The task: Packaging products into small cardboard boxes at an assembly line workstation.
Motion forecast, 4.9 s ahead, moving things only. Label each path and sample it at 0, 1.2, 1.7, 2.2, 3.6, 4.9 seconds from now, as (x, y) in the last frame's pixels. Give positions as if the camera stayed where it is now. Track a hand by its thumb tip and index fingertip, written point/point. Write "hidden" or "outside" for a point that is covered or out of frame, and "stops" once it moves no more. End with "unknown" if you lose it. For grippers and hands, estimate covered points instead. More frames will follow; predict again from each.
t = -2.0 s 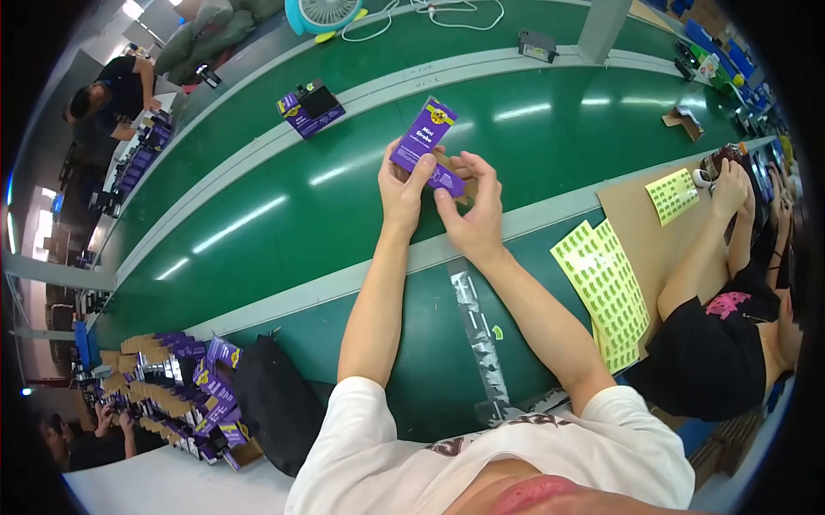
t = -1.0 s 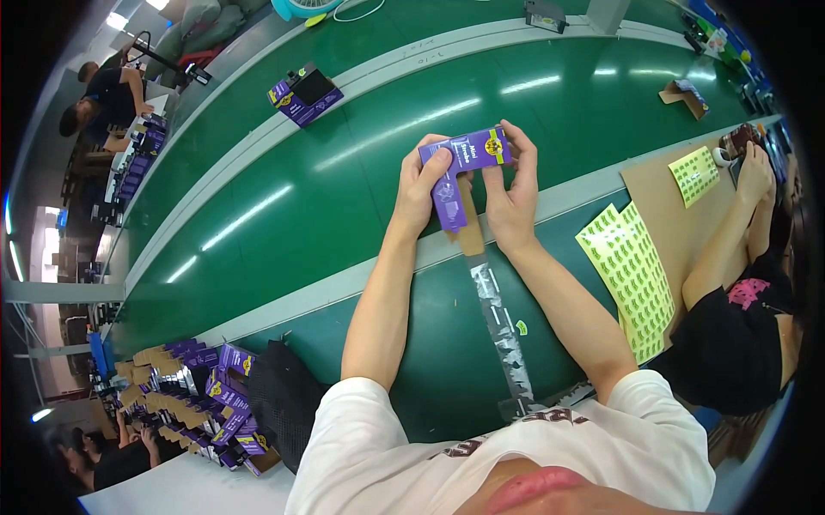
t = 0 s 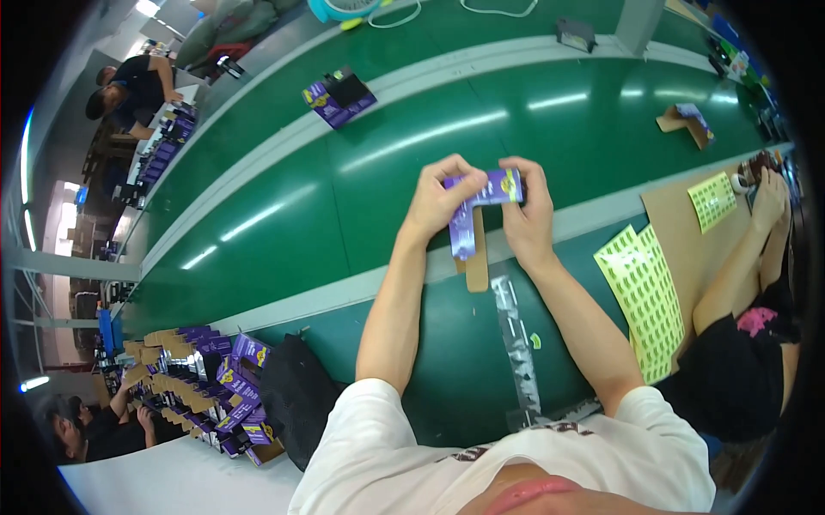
purple cardboard box: (477, 200) (478, 188) (475, 175) (437, 142) (419, 168) (392, 151)
purple cardboard box: (687, 122) (687, 122) (687, 122) (687, 122) (502, 147) (493, 166)
left hand: (479, 176)/(475, 176) (462, 168)/(459, 140) (466, 165)/(474, 149) (410, 133)/(431, 121) (384, 144)/(426, 127) (358, 145)/(382, 127)
right hand: (503, 187)/(503, 158) (511, 179)/(502, 170) (502, 183)/(509, 154) (594, 104)/(607, 76) (485, 167)/(463, 181) (496, 159)/(510, 126)

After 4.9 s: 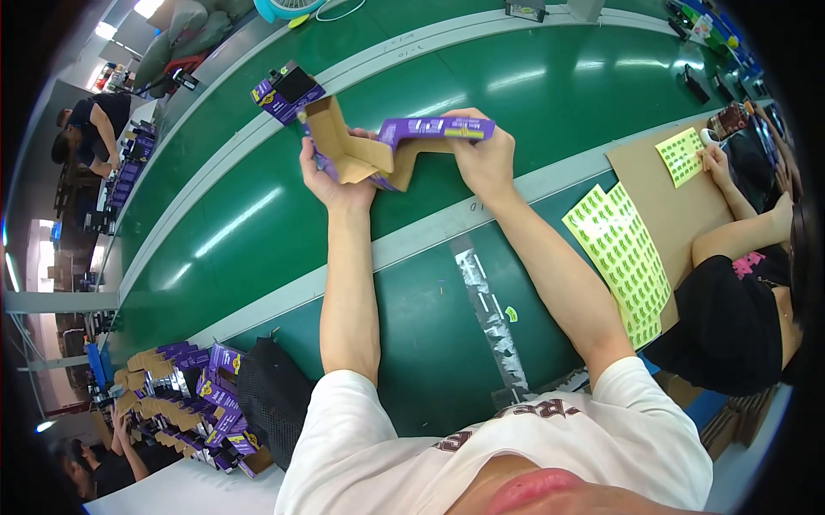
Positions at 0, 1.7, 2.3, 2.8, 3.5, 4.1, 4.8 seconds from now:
purple cardboard box: (340, 144) (398, 119) (392, 130) (389, 126) (411, 115) (430, 125) (479, 341)
purple cardboard box: (425, 136) (383, 142) (381, 151) (372, 148) (391, 131) (388, 123) (427, 128)
left hand: (305, 143)/(328, 121) (341, 139)/(353, 115) (335, 143)/(346, 121) (332, 145)/(341, 123) (366, 142)/(333, 114) (415, 149)/(386, 107) (437, 152)/(418, 122)
right hand: (446, 138)/(457, 103) (474, 119)/(463, 94) (425, 136)/(426, 117) (416, 136)/(421, 123) (434, 129)/(439, 120) (443, 128)/(444, 124) (510, 262)/(501, 240)

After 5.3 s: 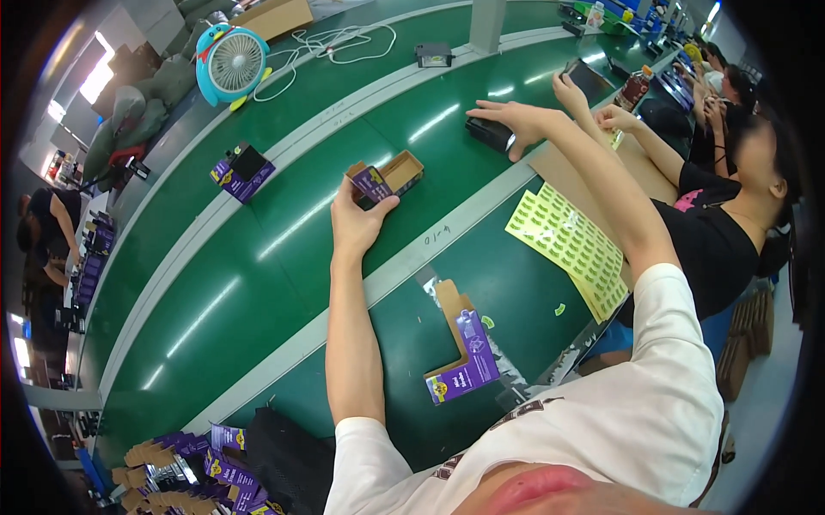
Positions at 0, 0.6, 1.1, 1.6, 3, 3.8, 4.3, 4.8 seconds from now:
purple cardboard box: (464, 348) (464, 348) (464, 348) (464, 348) (425, 296) (292, 172) (355, 186) (369, 188)
purple cardboard box: (384, 179) (374, 177) (361, 193) (313, 191) (186, 364) stops
black mini strobe light: (490, 131) (401, 130) (391, 173) (345, 176) (193, 355) stops
black mini strobe light: (586, 80) (586, 80) (586, 80) (586, 80) (586, 80) (586, 80) (423, 173) (430, 145)
left hand: (393, 206)/(378, 179) (379, 205)/(363, 175) (372, 223)/(356, 199) (319, 221)/(293, 193) (265, 155)/(278, 139) (303, 182)/(297, 171) (369, 217)/(352, 190) (384, 209)/(365, 181)
right hand: (520, 144)/(482, 117) (423, 156)/(404, 134) (400, 203)/(384, 182) (386, 270)/(372, 213) (445, 323)/(440, 321) (426, 110)/(417, 97) (446, 208)/(413, 154) (435, 146)/(409, 138)

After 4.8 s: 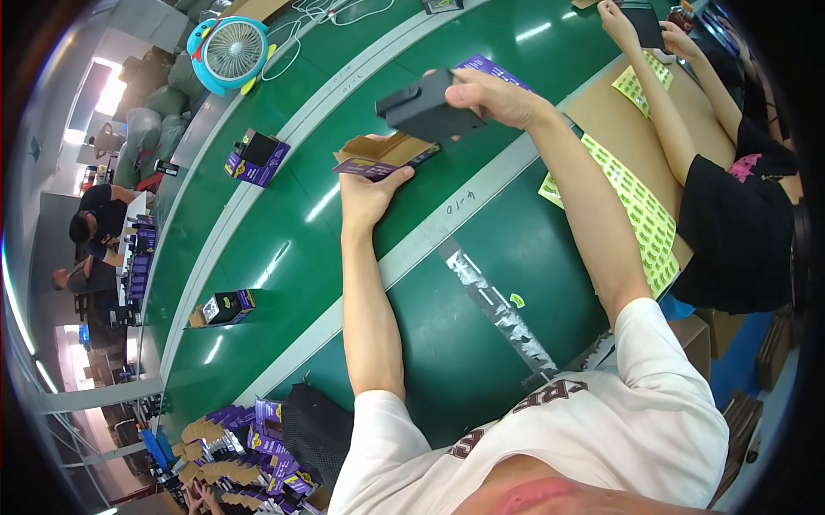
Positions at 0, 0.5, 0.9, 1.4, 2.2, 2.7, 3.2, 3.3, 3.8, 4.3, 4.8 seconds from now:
purple cardboard box: (382, 156) (386, 161) (335, 183) (224, 352) stops
purple cardboard box: (492, 71) (492, 71) (439, 111) (456, 129) (407, 133) (377, 129) (365, 130) (361, 131) (410, 146) (392, 156) (360, 173)
black mini strobe light: (429, 107) (414, 142) (351, 163) (225, 346) stops
black mini strobe light: (642, 26) (642, 26) (642, 26) (642, 26) (522, 58) (464, 109) (449, 144) (444, 145) (441, 110) (423, 130) (378, 156)
left hand: (407, 172)/(383, 144) (415, 179)/(387, 145) (346, 179)/(315, 153) (341, 137)/(304, 107) (418, 151)/(387, 133) (396, 144)/(366, 136) (388, 144)/(358, 136) (384, 145)/(354, 137) (425, 172)/(399, 135) (421, 178)/(395, 139) (382, 191)/(359, 153)
right hand: (444, 102)/(420, 94) (404, 148)/(424, 120) (445, 126)/(458, 98) (442, 88)/(423, 76) (527, 77)/(546, 48) (474, 126)/(473, 87) (493, 153)/(449, 122) (490, 153)/(446, 125) (482, 137)/(446, 108) (458, 148)/(434, 115) (442, 135)/(421, 91)

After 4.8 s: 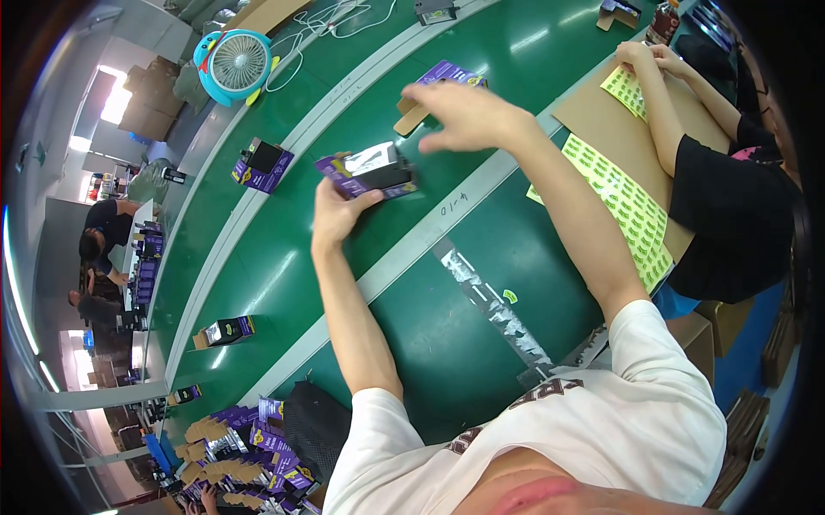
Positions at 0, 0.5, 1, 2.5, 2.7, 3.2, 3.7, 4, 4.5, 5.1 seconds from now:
purple cardboard box: (361, 182) (246, 299) stops
purple cardboard box: (441, 85) (416, 111) (363, 159) (396, 151) (416, 112) (333, 160) (259, 489) hidden hidden hidden
purple cardboard box: (619, 14) (619, 14) (619, 14) (619, 14) (619, 14) (619, 14) (619, 14) (619, 14) (466, 92) (419, 155)
black mini strobe light: (378, 165) (242, 289) stops
black mini strobe light: hidden hidden hidden (384, 177) (397, 138) (314, 149) hidden hidden hidden hidden
left hand: (380, 197)/(358, 161) (242, 207)/(236, 195) (381, 158)/(335, 139) (403, 170)/(385, 153) (355, 167)/(363, 152) (399, 150)/(394, 146) (393, 144)/(398, 148) (377, 157)/(382, 157) (402, 166)/(387, 150) (430, 178)/(408, 147)
right hand: (435, 142)/(416, 101) (457, 98)/(453, 87) (401, 152)/(384, 148) (411, 128)/(405, 134) (424, 115)/(410, 112) (335, 165)/(320, 180) (248, 450)/(229, 443) (310, 316)/(287, 314) (508, 96)/(507, 80) (455, 127)/(446, 125)

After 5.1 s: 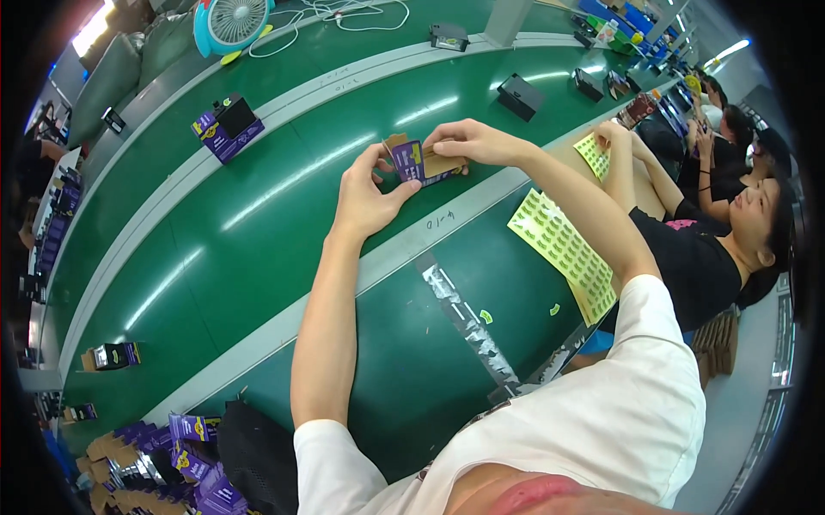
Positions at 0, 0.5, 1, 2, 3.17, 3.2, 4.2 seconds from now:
purple cardboard box: (420, 161) (401, 143) (390, 143) (374, 154) (270, 193) stops
black mini strobe light: (520, 97) (501, 103) (461, 96) (406, 147) (287, 174) stops
left hand: (412, 188)/(396, 152) (395, 170)/(375, 145) (385, 171)/(369, 141) (379, 180)/(367, 145) (412, 192)/(406, 204) (409, 192)/(402, 205) (387, 174)/(378, 196)
right hand: (446, 146)/(434, 142) (526, 113)/(492, 82) (474, 127)/(463, 95) (418, 168)/(402, 133) (350, 180)/(342, 160) (351, 179)/(343, 161) (360, 173)/(358, 163)

